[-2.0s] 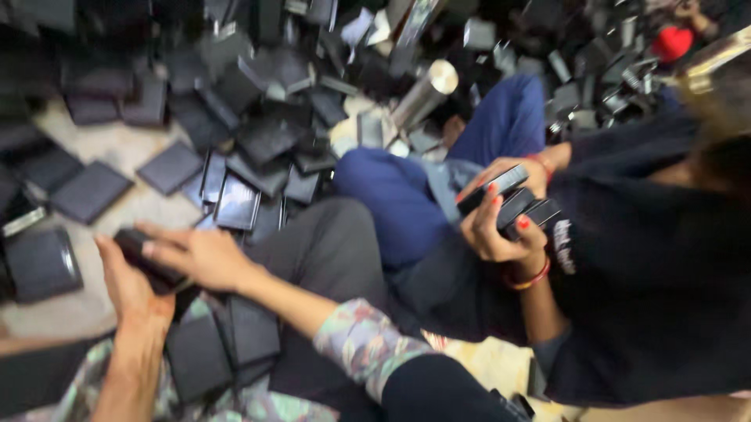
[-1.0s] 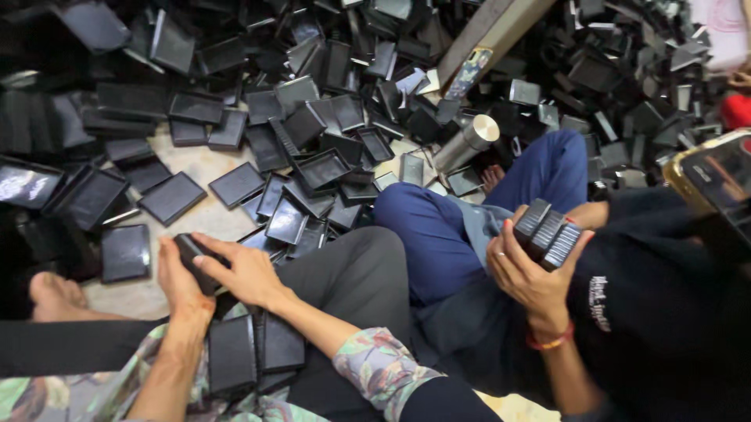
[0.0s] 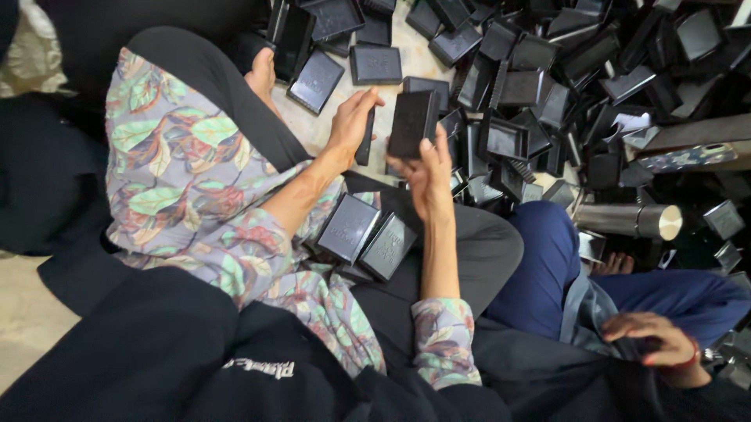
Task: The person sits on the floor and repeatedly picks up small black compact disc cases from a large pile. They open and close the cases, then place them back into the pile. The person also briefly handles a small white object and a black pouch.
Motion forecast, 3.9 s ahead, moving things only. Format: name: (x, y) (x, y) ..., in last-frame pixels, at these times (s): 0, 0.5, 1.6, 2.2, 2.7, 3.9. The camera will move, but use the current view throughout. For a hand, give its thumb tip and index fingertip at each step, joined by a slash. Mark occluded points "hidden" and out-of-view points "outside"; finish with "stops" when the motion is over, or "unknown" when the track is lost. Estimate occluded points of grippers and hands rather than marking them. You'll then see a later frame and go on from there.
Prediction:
black plastic case: (412, 124) (413, 241) (392, 258) (392, 258) (392, 258) (393, 285)
black plastic case half: (365, 136) (369, 134) (393, 126) (391, 134) (390, 116) (370, 233)
black plastic case half: hidden hidden (472, 134) (401, 124) (403, 111) hidden
black embossed plastic case: (349, 227) (349, 227) (349, 227) (349, 227) (349, 227) (354, 281)
left hand: (372, 87)/(381, 103) (377, 145)/(370, 128) (386, 94)/(402, 103) (379, 94)/(402, 104) (382, 81)/(401, 84) (372, 267)/(369, 210)
right hand: (429, 142)/(424, 121) (431, 237)/(430, 226) (460, 139)/(487, 114) (399, 135)/(416, 106) (398, 148)/(421, 113) (389, 258)/(392, 214)

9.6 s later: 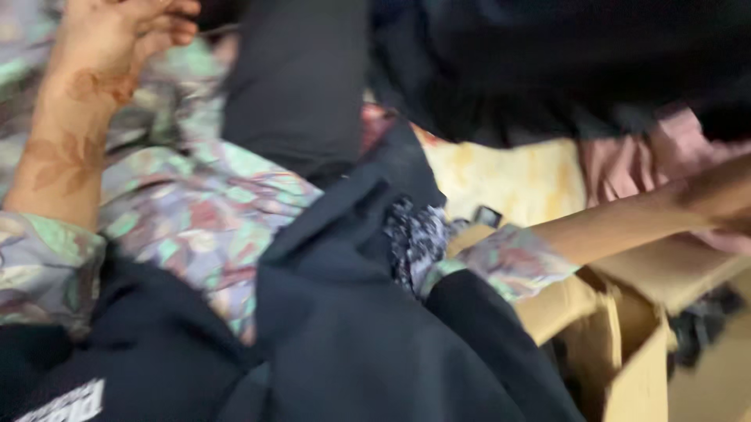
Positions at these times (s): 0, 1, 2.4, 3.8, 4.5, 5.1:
left hand: outside (46, 348)/(24, 318) (14, 247)/(2, 241) (66, 262)/(59, 252) (88, 265)/(83, 250) (8, 339)/(6, 354)

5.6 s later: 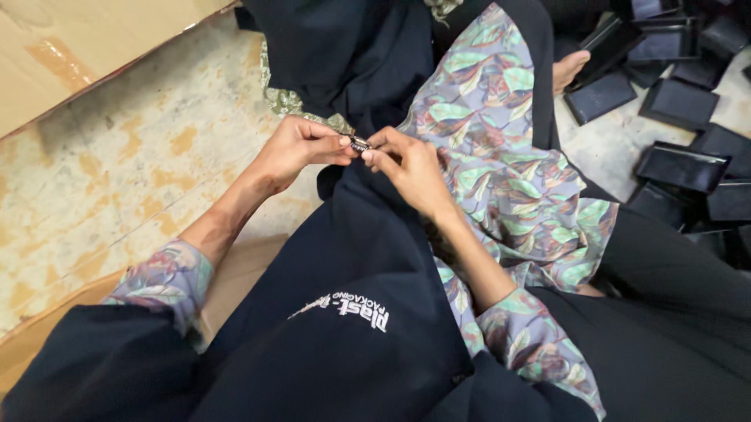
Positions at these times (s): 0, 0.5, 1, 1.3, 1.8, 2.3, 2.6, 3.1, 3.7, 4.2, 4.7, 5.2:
small candy in black wrapper: (358, 144) (363, 148) (368, 149) (363, 155) (369, 141) (377, 145) (373, 150) (379, 143) (378, 150) (380, 162) (383, 173) (393, 159)
left hand: (341, 138)/(350, 143) (348, 141)/(351, 142) (355, 144)/(358, 140) (361, 145)/(364, 145) (355, 128)/(360, 132) (371, 137)/(368, 137) (371, 139)/(374, 135) (367, 133)/(375, 131) (381, 148)/(373, 146) (381, 155)/(365, 162) (379, 165)/(374, 182) (387, 146)/(381, 175)
right hand: (368, 153)/(369, 148) (371, 156)/(375, 149) (378, 150)/(374, 141) (371, 148)/(369, 142) (374, 151)/(376, 123) (377, 149)/(388, 126) (375, 151)/(379, 136) (387, 148)/(382, 131) (378, 157)/(385, 137) (374, 174)/(384, 167) (379, 177)/(383, 173) (392, 157)/(390, 174)

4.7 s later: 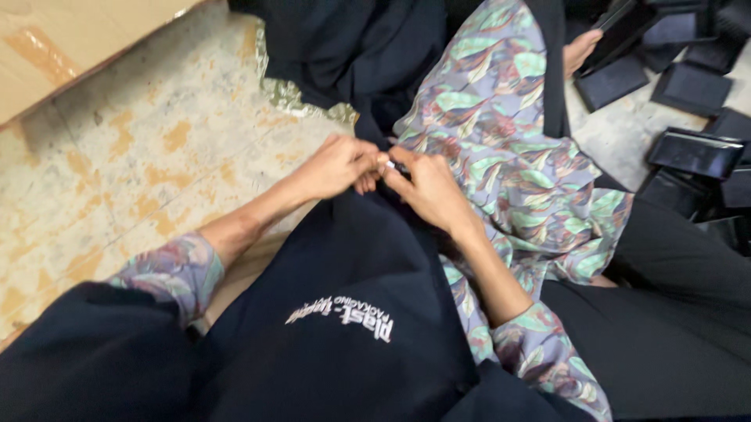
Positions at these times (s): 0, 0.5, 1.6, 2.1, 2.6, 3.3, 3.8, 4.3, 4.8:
small candy in black wrapper: (388, 165) (400, 150) (401, 154) (413, 149) (409, 146) (405, 153) (404, 154) (409, 167) (409, 174)
left hand: (384, 157)/(378, 175) (394, 136)/(387, 167) (400, 162)/(401, 158) (400, 158)/(405, 157) (397, 151)/(399, 152) (396, 149)/(390, 149) (396, 157)/(397, 152) (399, 166)/(403, 165) (401, 174)/(407, 170)
right hand: (385, 170)/(389, 165) (400, 148)/(397, 166) (410, 143)/(414, 140) (412, 151)/(424, 118) (409, 155)/(426, 121) (399, 157)/(408, 142) (402, 160)/(411, 153) (408, 171)/(413, 167) (412, 182)/(417, 172)

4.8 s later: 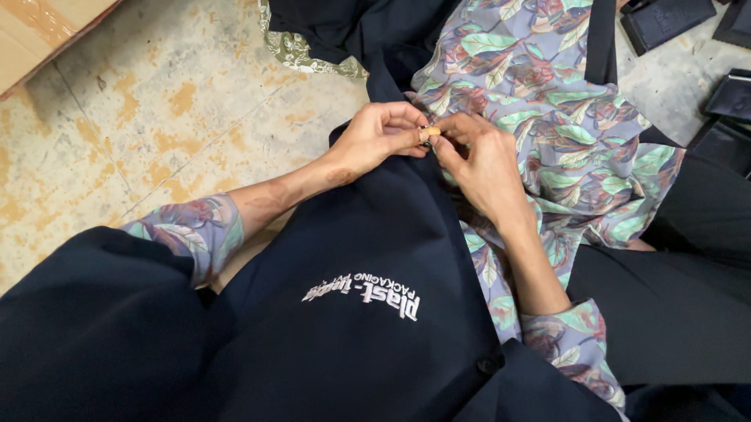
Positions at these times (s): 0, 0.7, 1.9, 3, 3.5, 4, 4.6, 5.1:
small candy in black wrapper: (431, 132) (438, 109) (439, 134) (308, 123) (301, 124) (306, 124) (300, 124) hidden
black plastic case: hidden hidden hidden (703, 46) (306, 109) (321, 118) (319, 120) (325, 126)
left hand: (422, 132)/(427, 128) (415, 104)/(420, 98) (425, 143)/(418, 142) (300, 128)/(301, 123) (300, 123)/(311, 118) (310, 125)/(318, 122) (298, 81)/(299, 75) (302, 78)/(302, 79)
right hand: (435, 140)/(439, 129) (438, 145)/(445, 91) (448, 123)/(457, 102) (666, 43)/(703, 11) (331, 128)/(291, 102) (345, 134)/(308, 117) (341, 133)/(313, 123) (343, 136)/(322, 132)

